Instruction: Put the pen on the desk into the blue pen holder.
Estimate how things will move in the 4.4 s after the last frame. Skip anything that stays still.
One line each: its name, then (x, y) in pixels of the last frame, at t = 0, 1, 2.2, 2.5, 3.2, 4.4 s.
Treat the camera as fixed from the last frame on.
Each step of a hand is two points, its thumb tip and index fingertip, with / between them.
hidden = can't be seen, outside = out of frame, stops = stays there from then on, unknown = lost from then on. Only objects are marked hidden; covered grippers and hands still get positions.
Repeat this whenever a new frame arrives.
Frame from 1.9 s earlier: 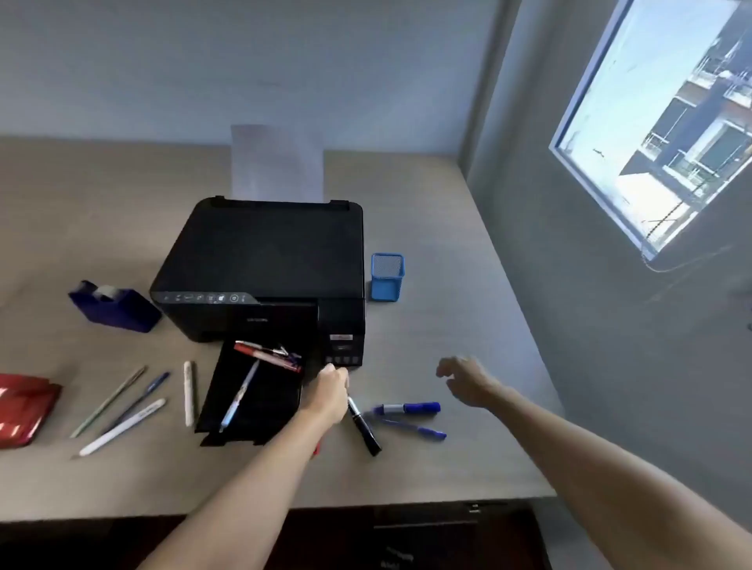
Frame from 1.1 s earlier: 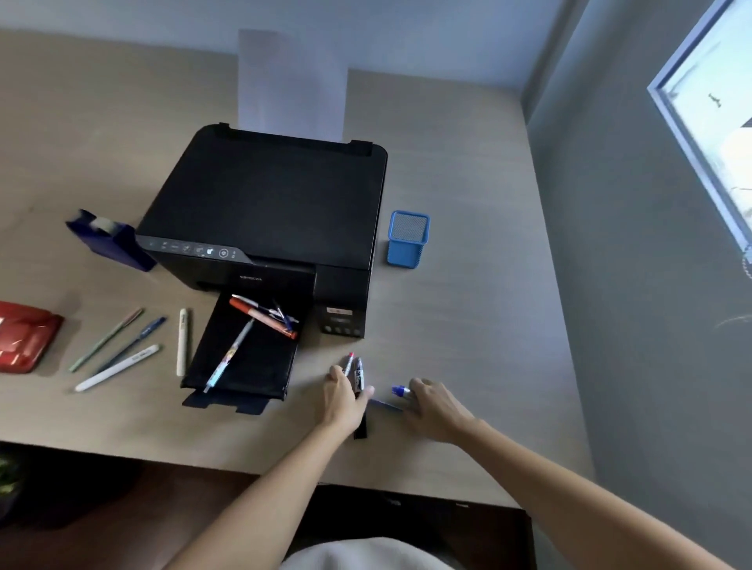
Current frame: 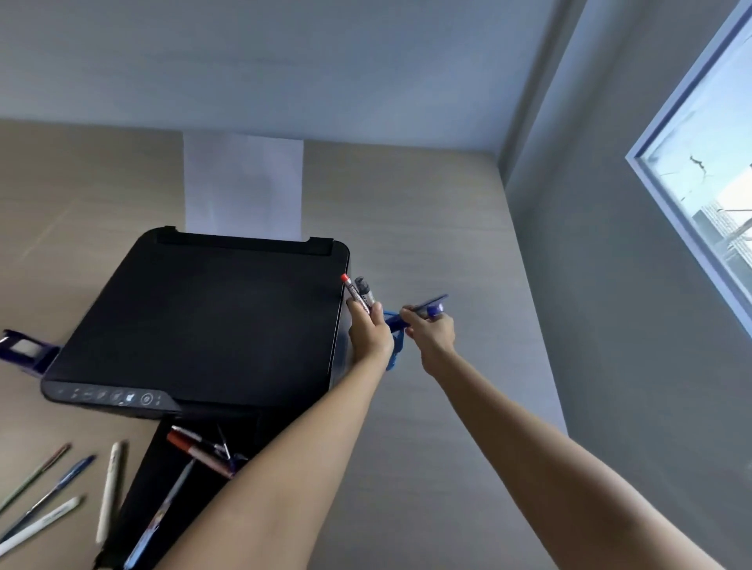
red pen and black marker: (362, 297) (393, 359) stops
blue marker and blue pen: (423, 313) hidden (420, 347) stops
orange-red pen and light blue pen: (182, 481) (182, 481) (194, 491) (172, 479) (190, 480) (393, 319)
blue pen and white pen: (211, 444) (211, 444) (207, 454) (218, 481) (331, 506) (422, 353)
left hand: (375, 303)/(365, 299) (322, 383)/(318, 350) (178, 484)/(190, 465) (152, 502)/(146, 491) (180, 489)/(182, 488) (414, 327)/(417, 318)
right hand: (400, 313)/(403, 311) (362, 321)/(366, 301) (241, 479)/(241, 485) (253, 467)/(245, 474) (371, 447)/(342, 458) (433, 353)/(424, 354)

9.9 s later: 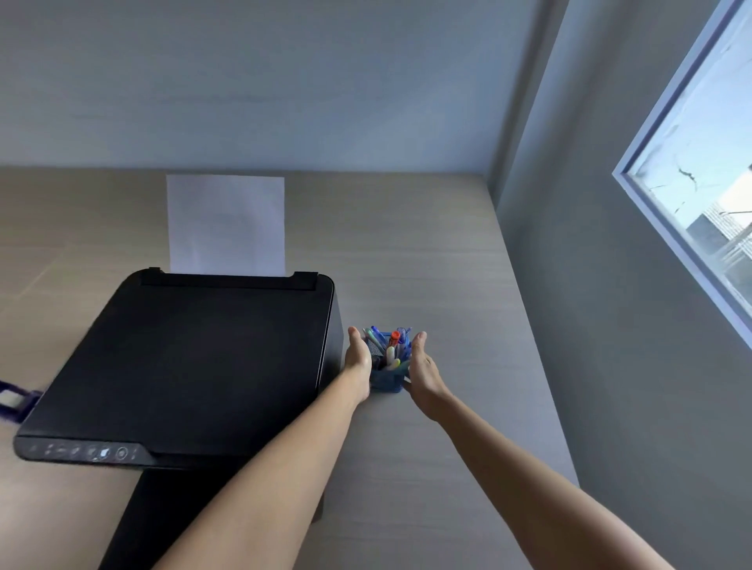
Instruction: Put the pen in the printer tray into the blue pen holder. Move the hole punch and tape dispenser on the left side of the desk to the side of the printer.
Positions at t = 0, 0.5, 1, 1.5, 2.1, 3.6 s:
red hole punch: outside outside outside outside outside (378, 433)
blue tape dispenser: (16, 402) (16, 402) (16, 402) (12, 414) outside (433, 400)
left hand: (352, 329)/(390, 345) (279, 267)/(298, 277) outside outside outside (366, 441)/(370, 447)
right hand: (420, 326)/(392, 346) (358, 257)/(353, 273) outside (9, 440)/(42, 403) outside (422, 421)/(449, 421)

